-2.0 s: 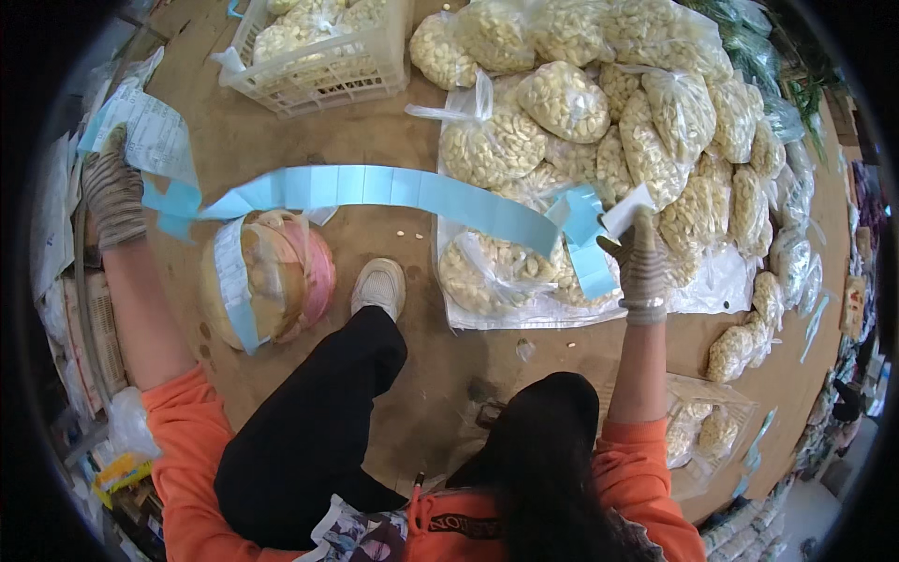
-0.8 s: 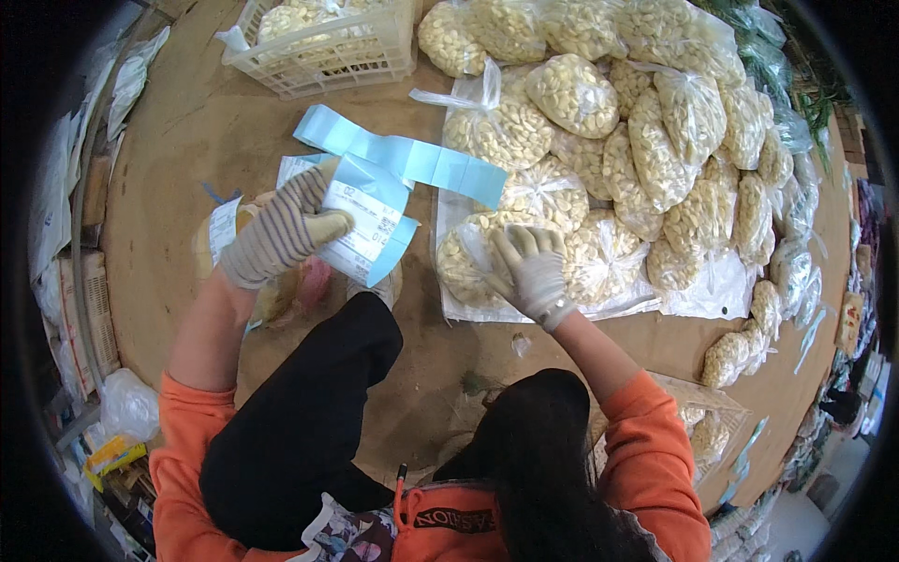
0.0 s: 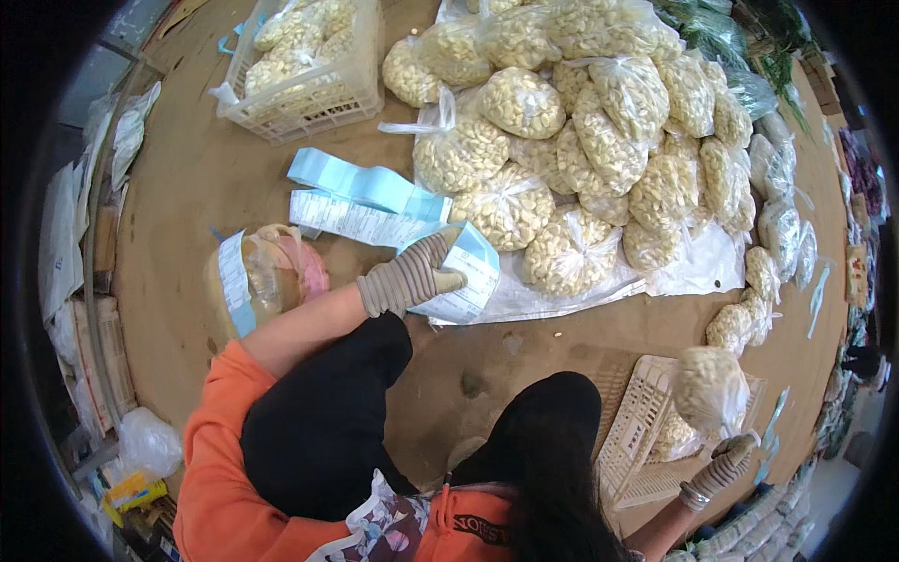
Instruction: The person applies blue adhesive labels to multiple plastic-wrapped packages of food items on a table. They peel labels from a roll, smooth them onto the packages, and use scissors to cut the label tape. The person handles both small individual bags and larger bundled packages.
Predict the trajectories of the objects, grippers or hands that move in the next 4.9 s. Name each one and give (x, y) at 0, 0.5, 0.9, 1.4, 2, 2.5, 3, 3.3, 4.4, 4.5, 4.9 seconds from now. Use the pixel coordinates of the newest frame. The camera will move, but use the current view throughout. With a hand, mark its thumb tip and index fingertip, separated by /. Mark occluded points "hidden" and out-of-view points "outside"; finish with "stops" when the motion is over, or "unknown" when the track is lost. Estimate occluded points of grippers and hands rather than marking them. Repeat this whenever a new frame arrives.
long blue label backing strip: (414, 222) (438, 227) (434, 220) (427, 212) (368, 189) (351, 198) (416, 206) (438, 224) (473, 260) (466, 261) (441, 250)
bag of peeled garlic: (709, 391) (670, 415) stops
small bag of peeled garlic: (277, 76) (277, 76) (277, 76) (277, 76) (275, 73) (258, 69) (677, 289) (697, 408) stops
white printed label: hidden (485, 260) (474, 246) (558, 222) hidden hidden hidden hidden hidden hidden hidden
left hand: (460, 283)/(479, 249) (473, 292)/(495, 249) (453, 289)/(468, 262) (432, 277)/(449, 252) (401, 260)/(411, 243) (396, 282)/(408, 252) (427, 249)/(438, 230) (484, 265)/(494, 240) (460, 321)/(463, 301) (455, 322)/(458, 303) (457, 297)/(467, 277)
right hand: (747, 434)/(728, 442) (502, 287)/(493, 288) (507, 257)/(517, 250) (565, 212)/(540, 205) (287, 56)/(294, 54) (261, 60)/(262, 53) (680, 323)/(697, 284) (645, 357)/(669, 326) (576, 230)/(578, 236) (579, 227)/(582, 233) (526, 250)/(513, 272)

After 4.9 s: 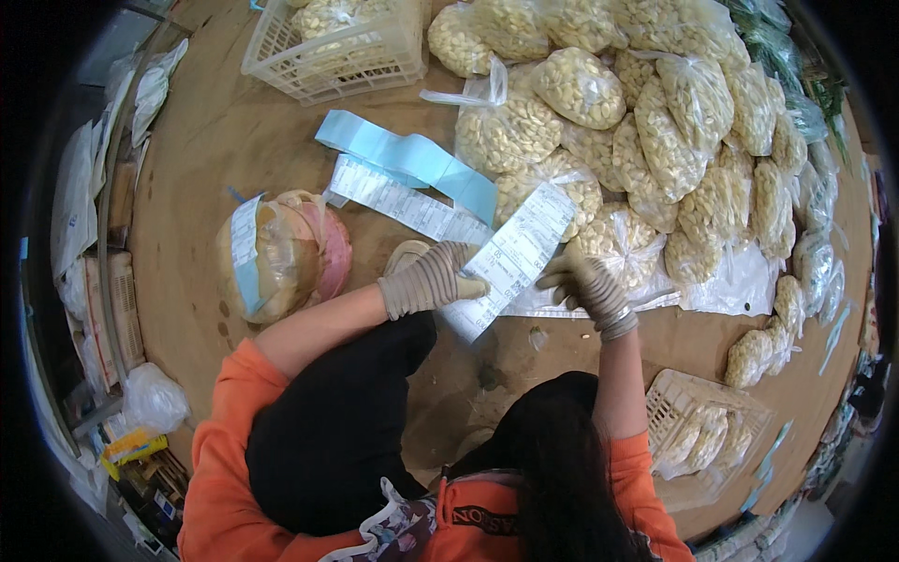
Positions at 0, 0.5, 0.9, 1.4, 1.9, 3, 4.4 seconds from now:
long blue label backing strip: (478, 236) (483, 239) (481, 242) (497, 245) (500, 244) (456, 218) (457, 234)
bag of peeled garlic: (615, 247) (615, 247) (615, 247) (615, 247) (616, 257) (708, 442) (710, 427)
white printed label: hidden hidden hidden (540, 285) (657, 263) hidden hidden
white printed label: hidden hidden hidden hidden hidden (528, 263) (614, 184)
left hand: (490, 292)/(502, 269) (484, 299)/(492, 276) (481, 296)/(493, 272) (472, 309)/(491, 293) (454, 318)/(471, 302) (507, 279)/(524, 265) (458, 301)/(477, 281)
right hand: (570, 247)/(552, 268) (554, 235)/(547, 245) (572, 229)/(571, 230) (552, 279)/(544, 284) (639, 267)/(655, 261) (750, 418)/(748, 409) (615, 195)/(615, 183)

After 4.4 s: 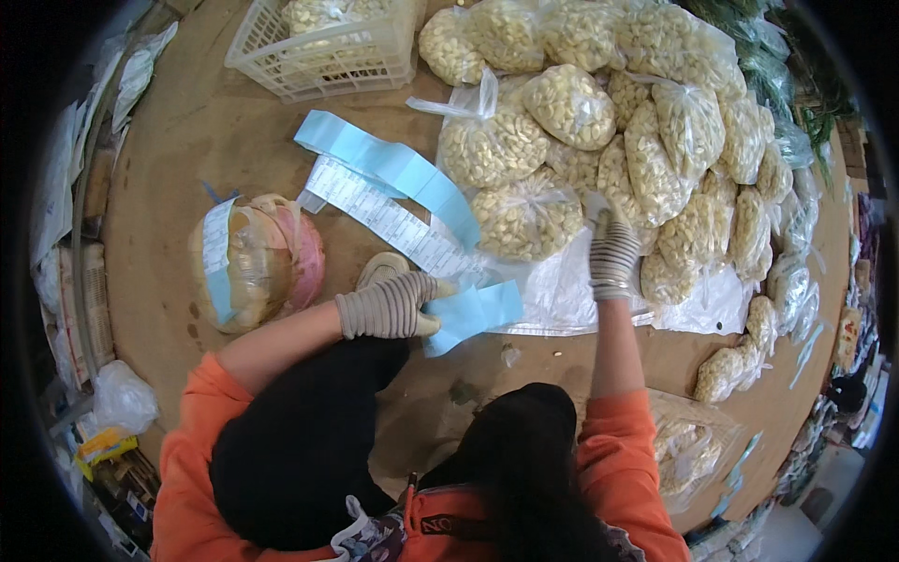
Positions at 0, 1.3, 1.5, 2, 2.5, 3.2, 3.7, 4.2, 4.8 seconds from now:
long blue label backing strip: (435, 253) (515, 336) (570, 474) hidden hidden hidden hidden hidden hidden
bag of peeled garlic: (527, 216) (635, 435) (668, 483) (629, 472) stops
left hand: (434, 322)/(454, 301) (429, 465)/(433, 459) outside unknown
right hand: (596, 217)/(596, 205) (689, 478)/(685, 493) (685, 529)/(681, 539) unknown

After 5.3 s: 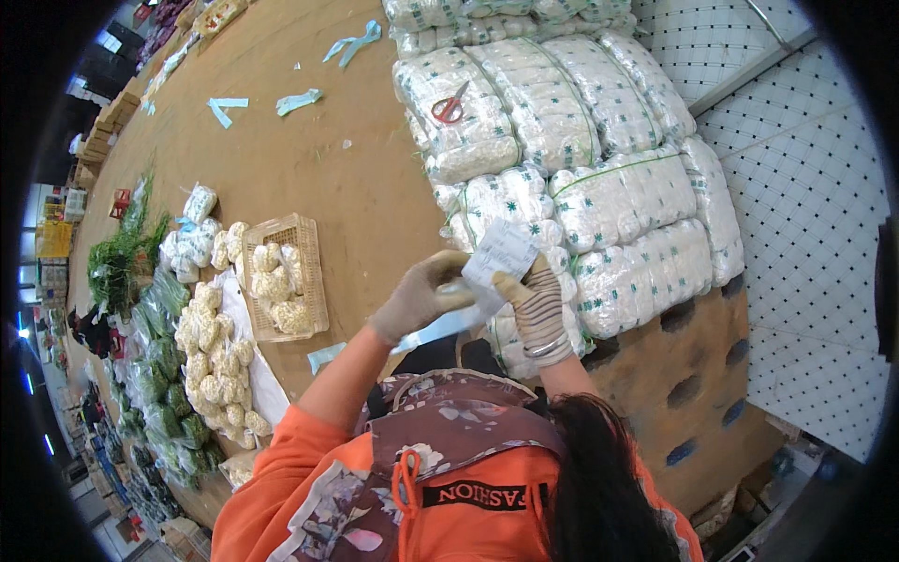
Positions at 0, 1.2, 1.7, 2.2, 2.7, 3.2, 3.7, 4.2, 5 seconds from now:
long blue label backing strip: (471, 302) (465, 225) (444, 226) (447, 225) (450, 230) (451, 229) (449, 236) (447, 241) (486, 227)
white printed label: (503, 253) (564, 213) (525, 199) (488, 187) stops
white printed label: hidden hidden hidden hidden hidden (490, 226) (486, 242) (543, 208) (499, 214)
left hand: (468, 297)/(471, 265) (488, 238)/(493, 236) (469, 201)/(468, 198) (474, 199)/(479, 195) (443, 228)/(447, 208) (483, 232)/(472, 214) (484, 259)/(487, 254) (492, 235)/(504, 224) (482, 231)/(475, 210)
right hand: (498, 278)/(504, 245) (571, 210)/(553, 214) (514, 185)/(514, 173) (497, 197)/(492, 181) (510, 232)/(517, 209) (499, 237)/(495, 243) (492, 246)/(494, 233) (552, 207)/(551, 209) (505, 244)/(502, 242)

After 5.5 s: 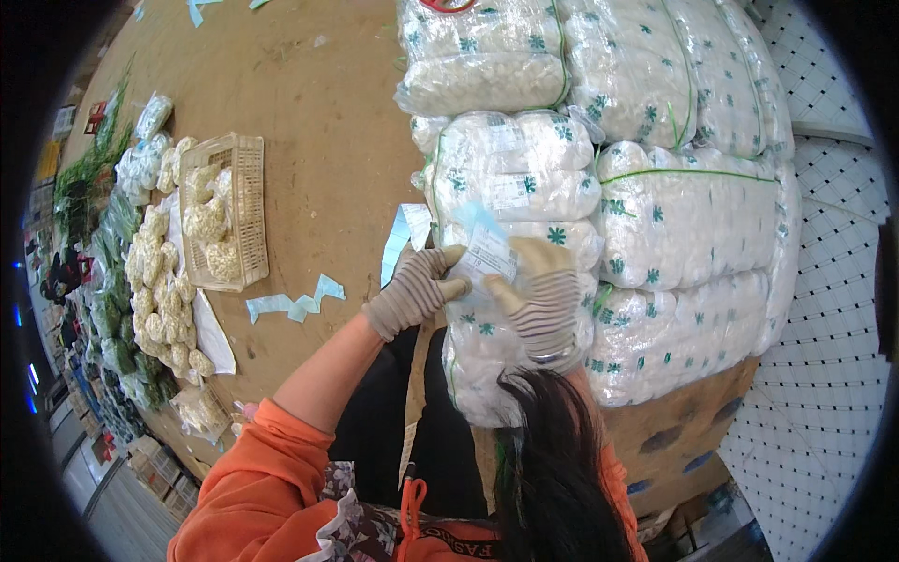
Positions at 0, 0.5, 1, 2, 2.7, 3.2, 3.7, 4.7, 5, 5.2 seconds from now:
long blue label backing strip: (464, 239) (412, 258) (391, 339) (410, 331) (407, 313) (410, 286) (422, 326) (421, 341) (436, 358) (407, 342)
white printed label: (487, 256) (613, 239) (578, 242) (499, 250) stops
white printed label: hidden hidden hidden (422, 349) (569, 293) (538, 295) (507, 298) stops
white printed label: hidden hidden hidden hidden hidden hidden hidden (441, 334) (497, 339) (571, 330)
left hand: (467, 286)/(475, 266) (455, 289)/(491, 260) (425, 265)/(452, 249) (419, 373)/(429, 354) (470, 329)/(502, 298) (441, 321)/(453, 305) (434, 330)/(448, 292) (429, 376)/(436, 363) (409, 392)/(414, 381) (392, 379)/(386, 361)
right hand: (511, 269)/(523, 245) (585, 250)/(587, 233) (528, 234)/(537, 208) (457, 358)/(463, 349) (562, 294)/(566, 287) (544, 281)/(552, 255) (486, 343)/(492, 315) (425, 382)/(426, 358) (496, 363)/(492, 356) (559, 359)/(559, 342)

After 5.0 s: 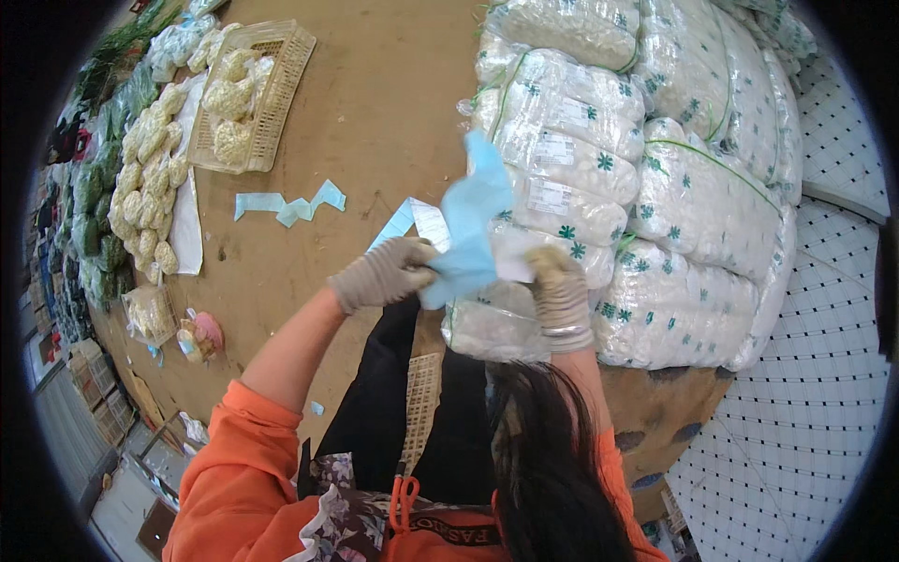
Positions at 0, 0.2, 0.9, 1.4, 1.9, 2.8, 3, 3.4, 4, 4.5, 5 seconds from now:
long blue label backing strip: (464, 239) (427, 226) (419, 212) (394, 210) (435, 216) (394, 257) (430, 237) (437, 232) (447, 242) (460, 250) (458, 272)
white printed label: (514, 256) (592, 261) (326, 368) (284, 413) stops
white printed label: hidden hidden hidden hidden (421, 233) (624, 268) (544, 234) (541, 238) (536, 245) stops
white printed label: hidden hidden hidden hidden hidden hidden hidden hidden hidden (498, 284) (518, 322)
left hand: (423, 270)/(428, 264) (397, 263)/(396, 243) (471, 251)/(474, 247) (473, 212)/(475, 190) (418, 266)/(434, 238) (462, 269)/(494, 243) (501, 261)/(524, 244) (457, 255)/(473, 241) (474, 269)/(486, 236) (479, 310)/(479, 263) (450, 323)/(457, 314)
right hand: (530, 254)/(522, 251) (592, 267)/(591, 255) (336, 399)/(304, 372) (464, 299)/(472, 273) (450, 230)/(448, 235) (626, 276)/(614, 267) (541, 252)/(546, 228) (567, 255)/(577, 233) (504, 303)/(516, 283) (513, 303)/(506, 297) (536, 312)/(533, 312)

